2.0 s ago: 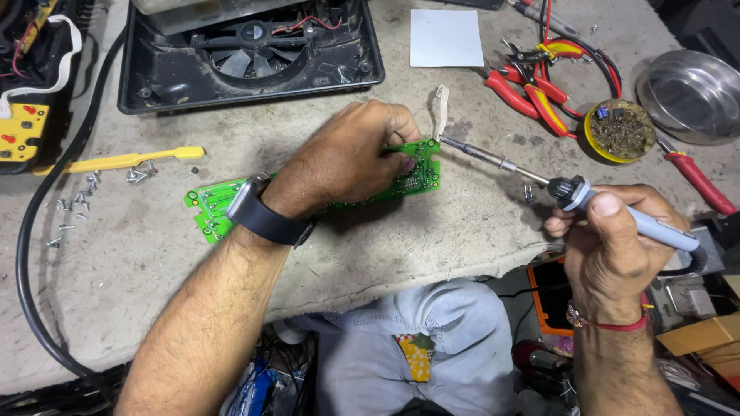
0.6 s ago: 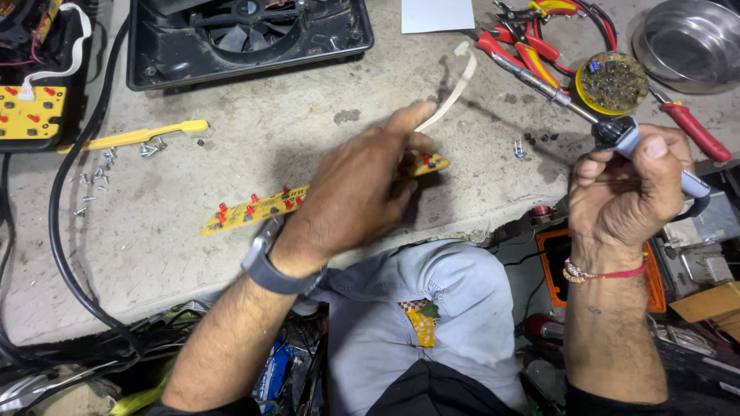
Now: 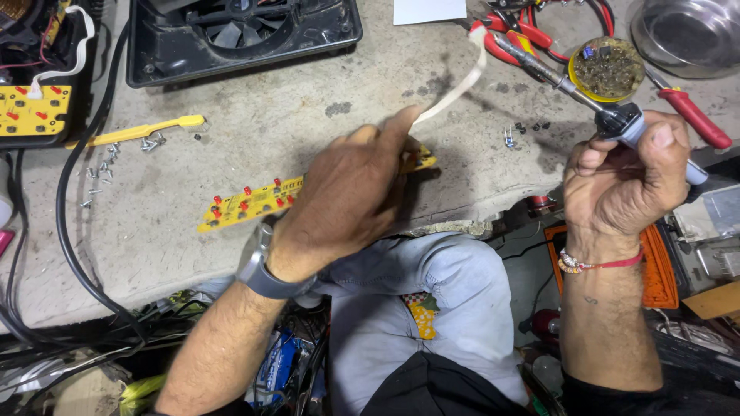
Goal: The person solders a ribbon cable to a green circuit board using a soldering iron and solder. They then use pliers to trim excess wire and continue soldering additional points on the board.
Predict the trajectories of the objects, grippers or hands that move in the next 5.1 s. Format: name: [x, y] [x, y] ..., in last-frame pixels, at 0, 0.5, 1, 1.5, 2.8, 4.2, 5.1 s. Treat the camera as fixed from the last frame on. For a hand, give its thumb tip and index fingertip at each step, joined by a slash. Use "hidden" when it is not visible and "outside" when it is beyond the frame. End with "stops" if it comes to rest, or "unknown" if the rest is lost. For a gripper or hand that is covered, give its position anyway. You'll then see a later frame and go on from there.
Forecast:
green and yellow circuit board with ribbon cable: [318, 188] [292, 159] [290, 159] [308, 158] [298, 152] [306, 149] [307, 151]
grey soldering iron: [621, 122] outside [693, 205] [626, 186] [626, 186] hidden hidden
red and yellow cutting pliers: [523, 29] [523, 29] [523, 29] [523, 29] [465, 48] [409, 139] [394, 124]
left hand: [393, 178]/[409, 111] [381, 142]/[406, 116] [391, 141]/[410, 114] [392, 140]/[416, 109] [380, 129]/[399, 98] [371, 99]/[376, 68] [366, 96]/[374, 72]
right hand: [663, 131]/[634, 151] outside [697, 187]/[679, 196] unknown

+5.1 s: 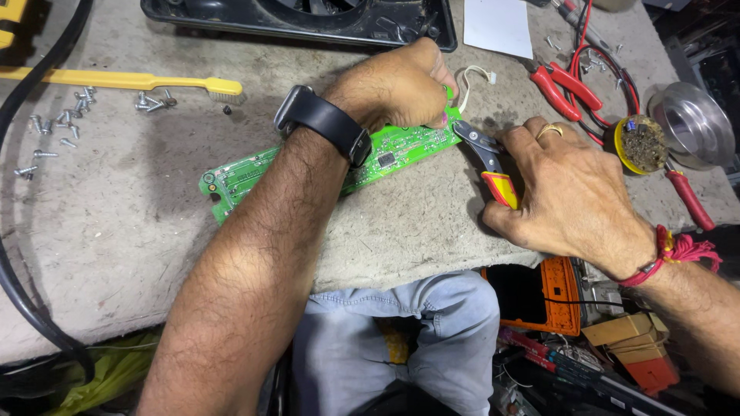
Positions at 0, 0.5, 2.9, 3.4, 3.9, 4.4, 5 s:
green and yellow circuit board with ribbon cable: [335, 158] [330, 157] [371, 174] stops
red and yellow cutting pliers: [495, 168] [487, 171] hidden hidden [563, 84] stops
small black solder wire spool: hidden hidden hidden hidden hidden [468, 263] [484, 275]
left hand: [439, 120]/[445, 95] [440, 122]/[445, 90] [468, 126]/[460, 95] unknown
right hand: [491, 206]/[515, 150] [485, 208]/[509, 151] [426, 204]/[443, 147] [480, 286]/[492, 243] [561, 282]/[580, 258] [522, 273]/[535, 236] [502, 253]/[546, 253]

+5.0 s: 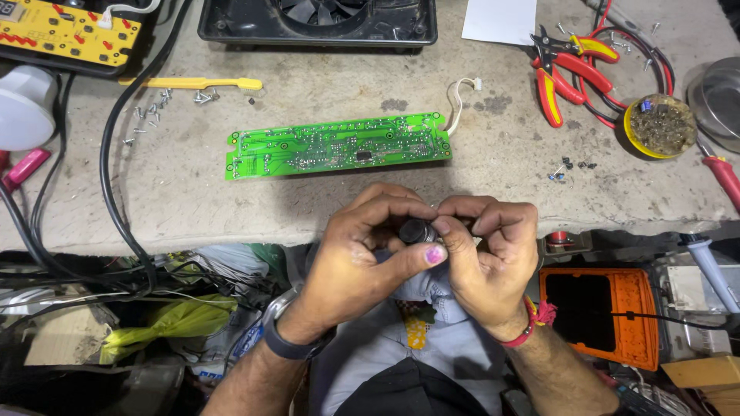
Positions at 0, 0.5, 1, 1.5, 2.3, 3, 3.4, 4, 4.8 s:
grey soldering iron: [708, 263] [708, 263] [707, 268] outside [583, 154] [565, 154] [565, 155] [557, 166] [556, 158]
small black solder wire spool: [416, 233] [407, 175] [399, 122] [396, 134] [403, 140] hidden hidden hidden hidden
left hand: [430, 249]/[433, 212] [435, 223]/[421, 205] [420, 129]/[412, 130] [414, 138]/[407, 137] [410, 141]/[405, 144] [411, 143]/[407, 147] [411, 142]/[408, 146] [415, 142]/[412, 142] [419, 144]/[411, 144]
right hand: [446, 219]/[485, 219] [478, 213]/[511, 228] outside/[710, 272] outside [627, 138]/[623, 167] [609, 139]/[603, 171] [608, 140]/[608, 168] [601, 157]/[593, 179] [601, 152]/[607, 165]

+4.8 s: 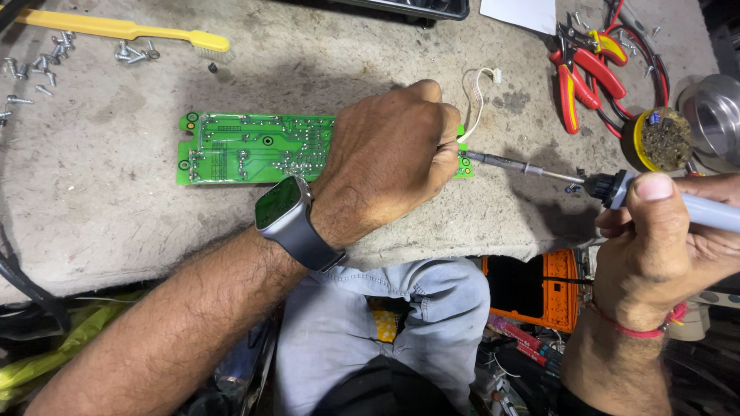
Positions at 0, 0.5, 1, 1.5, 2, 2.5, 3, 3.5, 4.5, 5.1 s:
grey soldering iron: [613, 190] [610, 194] [610, 193] [680, 194] [613, 184] [610, 191] [608, 207] [605, 216] [656, 208] [638, 204]
left hand: [443, 151]/[435, 150] [451, 151]/[440, 151] [441, 144]/[430, 141] [440, 143]/[427, 134] [431, 154]/[428, 151] [438, 157]/[431, 153] [439, 152]/[437, 149] [445, 160]/[441, 151] [435, 149]/[431, 151] [437, 150]/[430, 153]
right hand: [662, 188]/[653, 197] [660, 193]/[650, 201] [662, 187]/[637, 204] [725, 207]/[675, 210] [663, 177]/[649, 200] [657, 183]/[639, 208] [655, 196]/[615, 219] [647, 209]/[610, 217] [704, 214]/[660, 233] [681, 201]/[662, 224]

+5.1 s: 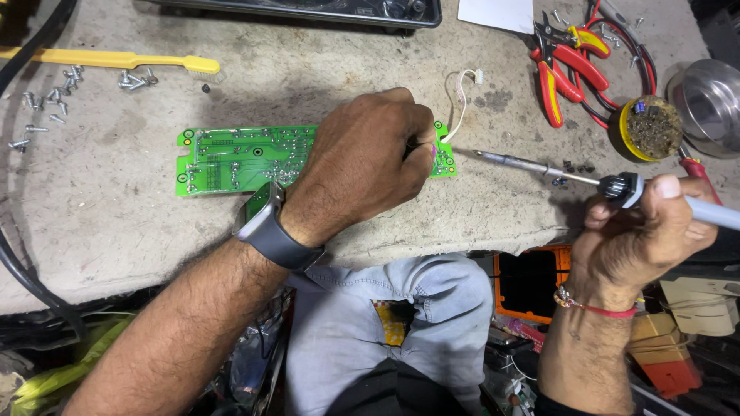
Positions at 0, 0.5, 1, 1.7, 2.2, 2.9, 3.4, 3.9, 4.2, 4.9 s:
green and yellow circuit board with ribbon cable: [316, 156] [316, 156] [316, 156] [316, 156] [316, 156] [316, 156] [328, 151] [328, 214] [327, 238] [326, 235]
grey soldering iron: [624, 190] [608, 187] [645, 195] [699, 286] [719, 314] [711, 303] [701, 290] stops
small black solder wire spool: hidden [382, 88] [255, 25] [176, 90] [110, 129] [41, 169] [43, 180] stops
left hand: [418, 148]/[413, 152] [413, 77]/[399, 85] [272, 34]/[273, 7] [241, 94]/[234, 51] unknown
right hand: [667, 184]/[652, 208] [650, 184]/[640, 201] [680, 200]/[652, 216] [720, 308]/[713, 282] outside/[731, 324] [603, 264]/[596, 267] [591, 264]/[593, 265] [521, 203]/[549, 175] [502, 205]/[508, 176] [472, 193]/[475, 165]

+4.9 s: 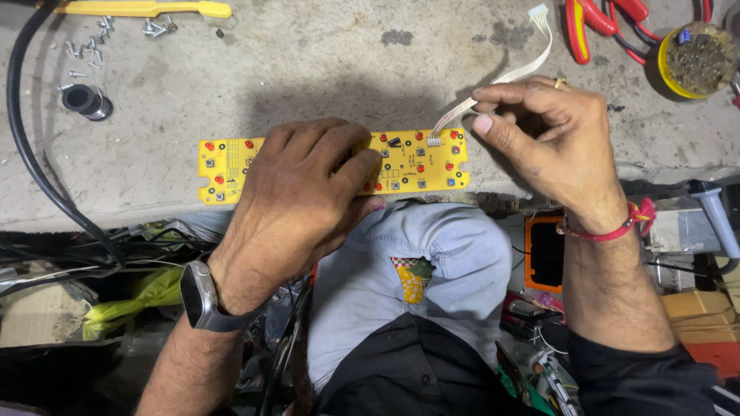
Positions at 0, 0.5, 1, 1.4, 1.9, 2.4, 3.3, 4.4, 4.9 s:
green and yellow circuit board with ribbon cable: [333, 165] [339, 156] [340, 140] [344, 137] [382, 126] [371, 138] [358, 140] [339, 134] [352, 126]
small blue electronic component: [579, 116] [579, 116] [579, 116] [579, 116] [579, 116] [579, 116] [579, 116] [595, 104] hidden
left hand: [382, 206]/[372, 157] [387, 195]/[364, 116] [404, 160]/[415, 142] [413, 151]/[421, 132] [479, 112]/[467, 100] [308, 200]/[273, 171] [300, 212]/[287, 154] [283, 186]/[270, 152] [322, 161]/[293, 132]
right hand: [477, 124]/[482, 94] [491, 112]/[500, 84] [486, 116]/[492, 93] [511, 102]/[520, 90] [554, 163]/[566, 151] [549, 155]/[559, 143] [601, 144]/[614, 143] [615, 110]/[617, 97] [665, 105]/[678, 88]

